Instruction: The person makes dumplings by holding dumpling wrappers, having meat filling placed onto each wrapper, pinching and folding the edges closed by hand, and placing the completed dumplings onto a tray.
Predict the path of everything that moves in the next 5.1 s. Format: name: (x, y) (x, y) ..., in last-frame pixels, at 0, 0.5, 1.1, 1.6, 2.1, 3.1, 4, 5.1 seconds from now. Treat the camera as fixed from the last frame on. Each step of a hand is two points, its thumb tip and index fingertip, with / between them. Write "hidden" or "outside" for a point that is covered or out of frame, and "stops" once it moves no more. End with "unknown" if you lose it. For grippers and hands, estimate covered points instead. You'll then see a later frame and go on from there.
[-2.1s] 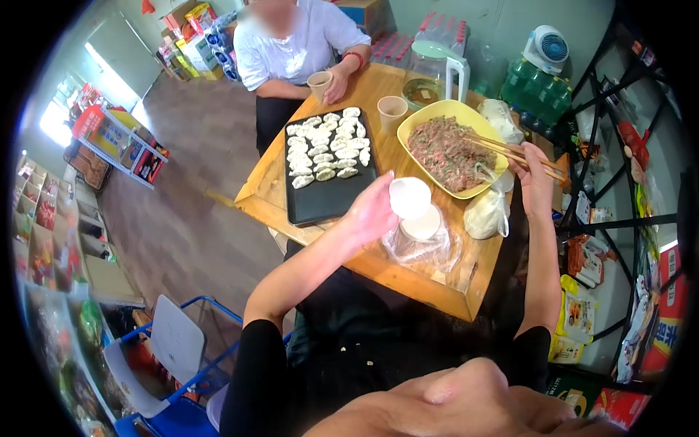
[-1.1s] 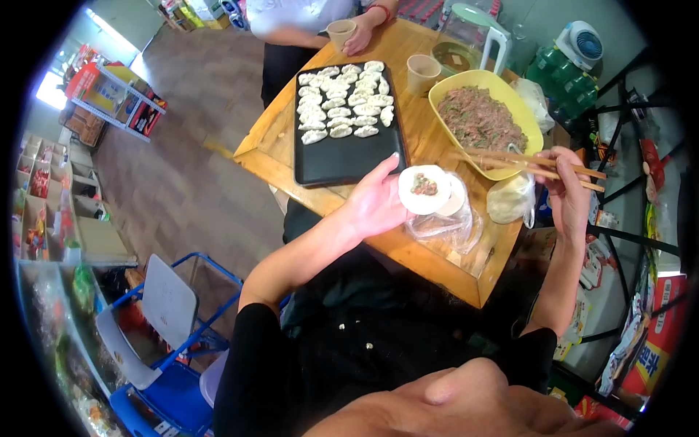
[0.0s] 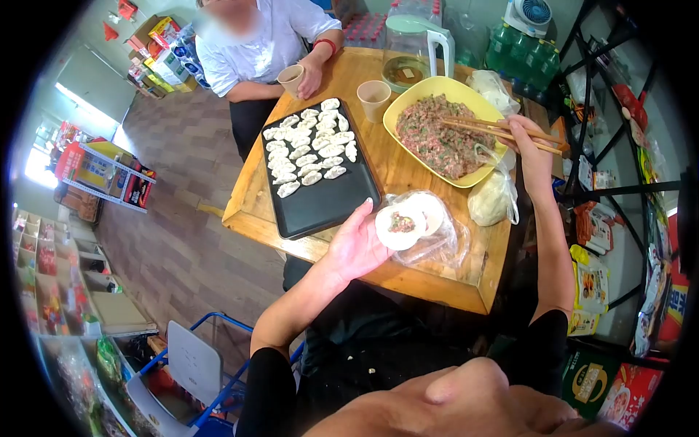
dumpling wrapper: (400, 226) (404, 227) (401, 208) (399, 209) (397, 209) (394, 209) (401, 216) (383, 243)
pair of wooden chopsticks: (503, 133) (500, 139) (496, 141) (467, 203) (466, 197) (468, 190) (504, 154) (494, 156)
left hand: (369, 199)/(408, 205) (374, 200)/(411, 207) (369, 183)/(408, 190) (367, 181)/(409, 190) (366, 183)/(405, 191) (359, 183)/(402, 188) (365, 191)/(407, 196) (369, 239)/(359, 204)
right hand: (514, 122)/(507, 117) (513, 132)/(505, 126) (525, 138)/(515, 130) (493, 196)/(483, 186) (493, 189)/(484, 184) (500, 172)/(489, 164) (506, 142)/(501, 139) (411, 200)/(367, 219)

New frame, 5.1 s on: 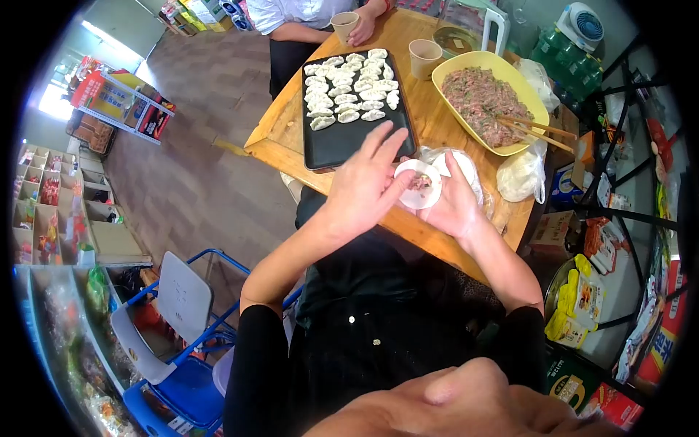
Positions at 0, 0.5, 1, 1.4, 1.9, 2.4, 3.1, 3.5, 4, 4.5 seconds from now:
dumpling wrapper: (418, 185) (414, 172) (417, 171) (414, 175) (413, 186) (422, 179) (433, 166) (433, 161) stops
left hand: (409, 173)/(405, 137) (411, 189)/(422, 168) (401, 200)/(418, 172) (393, 217)/(402, 188) (410, 63)/(405, 60) (441, 63)/(425, 60) (437, 58)/(422, 56) (410, 80)/(417, 92) (407, 179)/(410, 146) (423, 219)/(429, 182)
right hand: (450, 152)/(404, 160) (432, 137)/(384, 148) (452, 137)/(406, 143) (445, 141)/(401, 148) (438, 151)/(392, 160) (449, 152)/(403, 153) (461, 136)/(414, 135) stops

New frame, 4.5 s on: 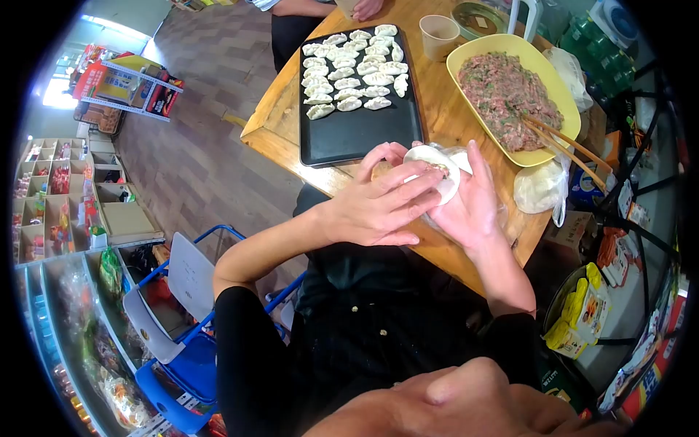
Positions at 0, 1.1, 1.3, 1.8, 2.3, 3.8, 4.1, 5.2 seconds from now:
dumpling wrapper: (433, 175) (449, 174) (447, 169) (446, 170) (434, 168) (423, 177) (420, 178) (411, 186)
left hand: (418, 243)/(431, 198) (467, 43)/(442, 37) (465, 34)/(446, 32) (450, 189)/(456, 161) (422, 210)/(442, 193) (421, 175)/(415, 167) (421, 175)/(417, 159) (408, 186)/(411, 143)
right hand: (473, 141)/(418, 143) (493, 140)/(433, 135) (494, 137)/(434, 131) (486, 140)/(433, 136) (483, 139)/(428, 139) (423, 188)/(406, 161) (424, 184)/(403, 162) (409, 194)/(401, 173)

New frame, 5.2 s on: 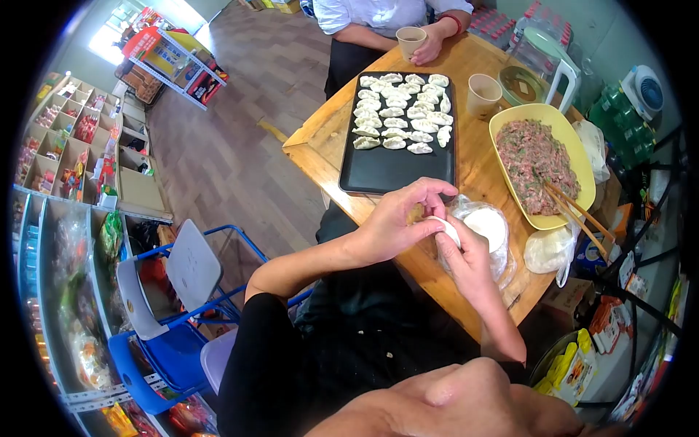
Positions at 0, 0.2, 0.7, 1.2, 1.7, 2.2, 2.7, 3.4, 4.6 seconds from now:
dumpling wrapper: (443, 229) (449, 220) (453, 218) (442, 218) (401, 248) (359, 246) (348, 250) (340, 256) (345, 248)
left hand: (441, 229)/(452, 192) (441, 231)/(441, 167) (439, 221)/(435, 166) (433, 224)/(432, 173) (406, 264)/(426, 246) (356, 250)/(378, 234) (348, 259)/(360, 239) (347, 265)/(356, 258) (354, 257)/(355, 232)
right hand: (440, 236)/(436, 216) (456, 226)/(443, 210) (465, 222)/(449, 205) (451, 221)/(439, 209) (405, 255)/(403, 235) (404, 260)/(416, 230) (367, 261)/(381, 230) (360, 269)/(366, 244) (365, 259)/(385, 232)

